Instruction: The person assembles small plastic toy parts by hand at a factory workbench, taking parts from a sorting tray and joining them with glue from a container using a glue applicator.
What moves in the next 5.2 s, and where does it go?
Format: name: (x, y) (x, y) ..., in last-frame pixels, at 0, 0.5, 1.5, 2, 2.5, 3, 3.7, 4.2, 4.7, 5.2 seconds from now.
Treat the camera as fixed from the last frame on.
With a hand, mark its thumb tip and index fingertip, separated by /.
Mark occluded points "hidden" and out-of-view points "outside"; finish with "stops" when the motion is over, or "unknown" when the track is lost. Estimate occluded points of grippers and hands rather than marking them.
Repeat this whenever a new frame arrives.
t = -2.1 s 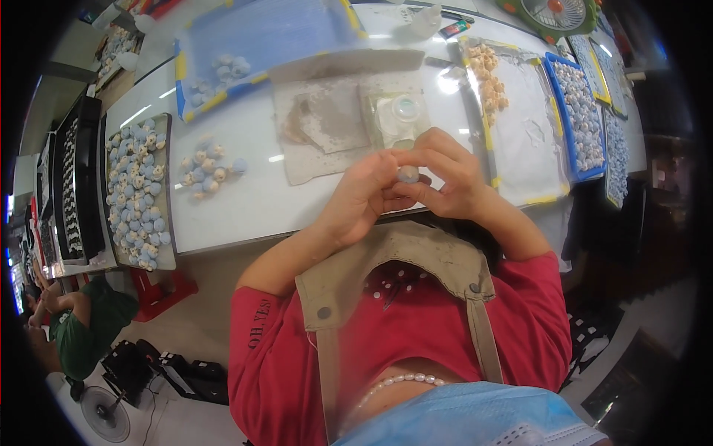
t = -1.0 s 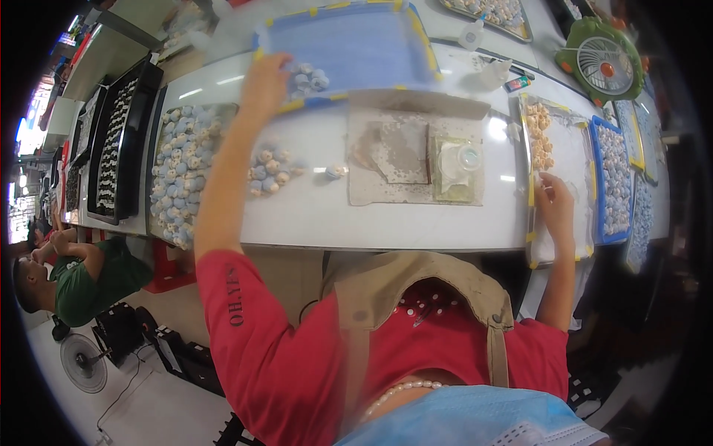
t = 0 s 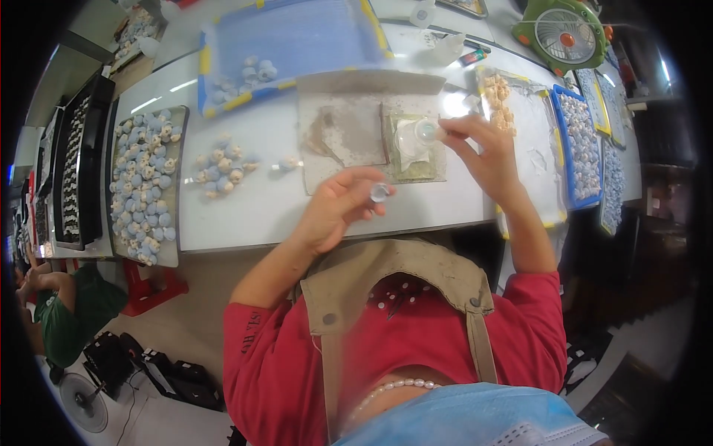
blue plastic toy cap: (380, 193) (403, 179) (417, 158) (407, 166) (393, 171) (404, 187) (435, 206) (365, 180) (286, 163) (286, 163)
cream plastic toy face: (438, 130) (420, 128) (432, 155) (413, 167) (395, 168) (406, 184) (436, 200) (372, 181) (288, 166) (288, 166)
left hand: (364, 183)/(379, 175) (396, 180)/(404, 166) (408, 162)/(412, 146) (401, 171)/(403, 150) (388, 170)/(400, 157) (391, 174)/(411, 170) (434, 189)/(431, 160) (370, 189)/(370, 158) (262, 84)/(261, 79) (266, 64)/(260, 61)
right hand: (450, 138)/(447, 124) (441, 136)/(430, 126) (439, 160)/(439, 145) (422, 171)/(421, 159) (405, 184)/(401, 164) (408, 186)/(407, 173) (426, 213)/(431, 193) (496, 152)/(497, 139) (515, 140)/(514, 133) (516, 147)/(508, 137)

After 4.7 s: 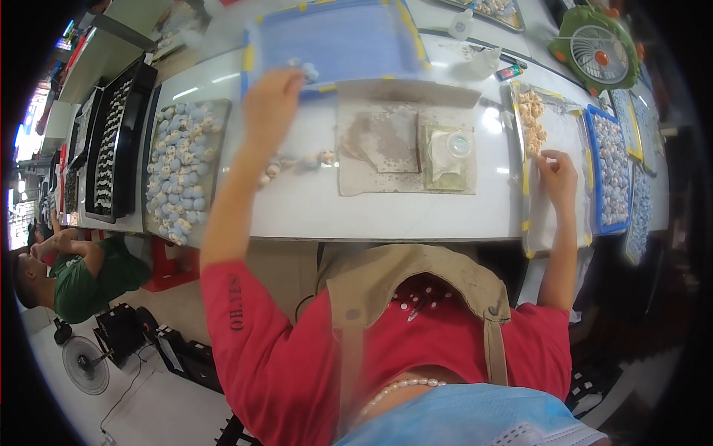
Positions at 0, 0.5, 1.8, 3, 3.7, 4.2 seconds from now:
blue plastic toy cap: hidden hidden (421, 193) (445, 172) (435, 181) (441, 194)
cream plastic toy face: hidden (536, 162) (466, 143) (457, 173) (440, 182) (446, 190)
left hand: (301, 86)/(301, 82) (307, 67)/(301, 64) (401, 185)/(414, 175) (437, 172)/(444, 157) (427, 187)/(432, 171) (424, 180)/(450, 185)
right hand: (546, 159)/(545, 152) (545, 166)/(538, 155) (473, 151)/(471, 137) (467, 176)/(464, 161) (443, 189)/(440, 172) (438, 199)/(439, 177)

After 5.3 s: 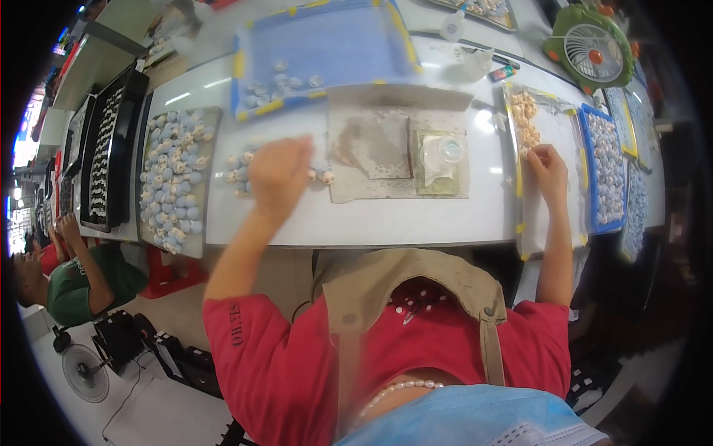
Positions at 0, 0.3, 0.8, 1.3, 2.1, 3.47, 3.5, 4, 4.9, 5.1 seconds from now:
blue plastic toy cap: hidden hidden hidden (407, 180) (419, 188) (428, 185) (428, 187) (427, 200) (343, 158) (327, 156)
cream plastic toy face: hidden (528, 163) (526, 173) (474, 160) (449, 147) (438, 185) (438, 185) (434, 193) hidden hidden
left hand: (312, 151)/(311, 135) (311, 80)/(317, 69) (366, 132)/(369, 117) (405, 191)/(407, 163) (412, 191)/(423, 174) (426, 194)/(429, 171) (425, 194)/(428, 172) (408, 187)/(433, 178) (357, 169)/(353, 126) (311, 144)/(310, 119)
right hand: (532, 154)/(533, 150) (528, 167)/(531, 158) (534, 176)/(525, 162) (479, 169)/(476, 153) (463, 152)/(457, 141) (444, 190)/(442, 179) (443, 190)/(441, 180) (423, 206)/(421, 182) (522, 163)/(524, 148) (533, 158)/(534, 152)

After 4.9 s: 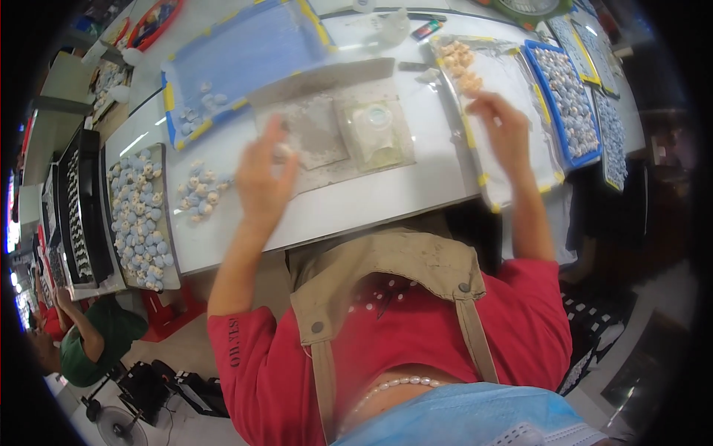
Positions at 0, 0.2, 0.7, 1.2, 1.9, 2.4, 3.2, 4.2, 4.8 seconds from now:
blue plastic toy cap: (281, 152) (266, 153) (235, 157) stops
blue plastic toy cap: hidden hidden hidden (319, 127) (358, 168) (370, 155) (383, 150) (377, 177) hidden
cream plastic toy face: hidden hidden (472, 104) (420, 125) (353, 116) (344, 116) (380, 147) (364, 173) hidden
left hand: (299, 159)/(283, 117) (254, 145)/(247, 121) (215, 74)/(211, 67) (324, 143)/(315, 111) (347, 173)/(356, 154) (358, 163)/(366, 143) (373, 157)/(377, 139) (354, 162)/(376, 145) (403, 191)/(399, 152)
right hand: (474, 113)/(473, 97) (490, 108)/(490, 101) (480, 115)/(478, 104) (437, 131)/(429, 114) (398, 114)/(393, 103) (402, 121)/(381, 111) (394, 154)/(393, 139) (371, 184)/(361, 161) (396, 197)/(394, 184)

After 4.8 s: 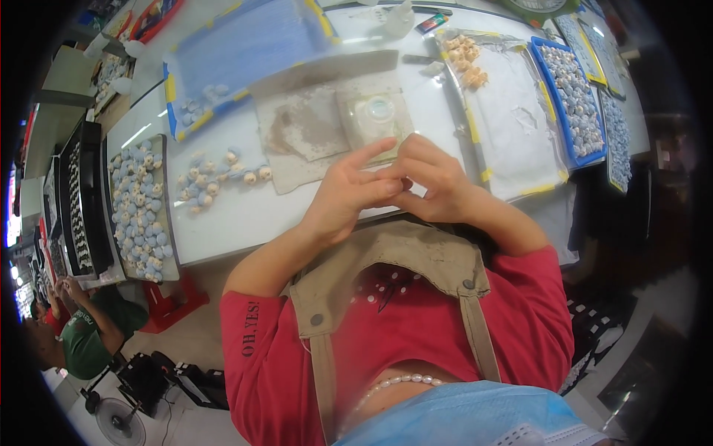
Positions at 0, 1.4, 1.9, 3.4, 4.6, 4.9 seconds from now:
blue plastic toy cap: hidden hidden hidden (364, 146) (356, 159) (358, 169)
cream plastic toy face: hidden (463, 98) (454, 111) (366, 106) (361, 157) (361, 165)
left hand: (397, 184)/(394, 144) (213, 83)/(219, 73) (235, 83)/(241, 72) (360, 153)/(368, 132) (362, 166)/(364, 147) (345, 159)/(372, 149)
right hand: (391, 190)/(388, 176) (473, 106)/(463, 90) (460, 114)/(451, 99) (397, 108)/(378, 98) (374, 162)/(364, 150) (363, 174)/(350, 152)

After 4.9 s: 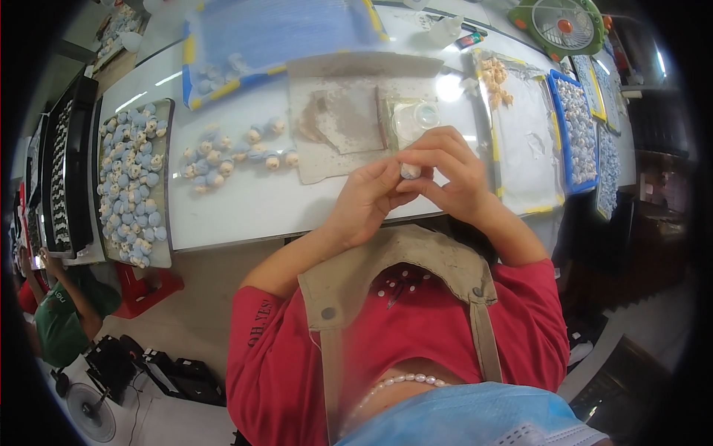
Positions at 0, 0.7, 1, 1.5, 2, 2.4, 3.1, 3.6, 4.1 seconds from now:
blue plastic toy cap: (409, 173) (442, 193) (359, 195) (300, 164) stops
cream plastic toy face: (412, 169) (444, 190) (364, 195) (306, 165) stops
blue plastic toy cap: hidden hidden hidden hidden (224, 42) (358, 122) (395, 173) (404, 152) (418, 144)
cream plastic toy face: hidden hidden hidden hidden (484, 123) (460, 120) (431, 113) (421, 114) (435, 138)
left hand: (392, 161)/(412, 154) (434, 187)/(436, 156) (360, 200)/(366, 171) (246, 97)/(249, 85) (227, 53)/(232, 40) (350, 130)/(350, 100) (387, 177)/(395, 157) (395, 154)/(405, 138) (406, 145)/(414, 131)
right hand: (407, 178)/(405, 155) (425, 199)/(433, 178) (483, 124)/(483, 112) (505, 109)/(508, 105) (495, 125)/(481, 112) (466, 127)/(459, 110) (441, 119)/(439, 106) (445, 124)/(427, 111) (446, 142)/(445, 127)

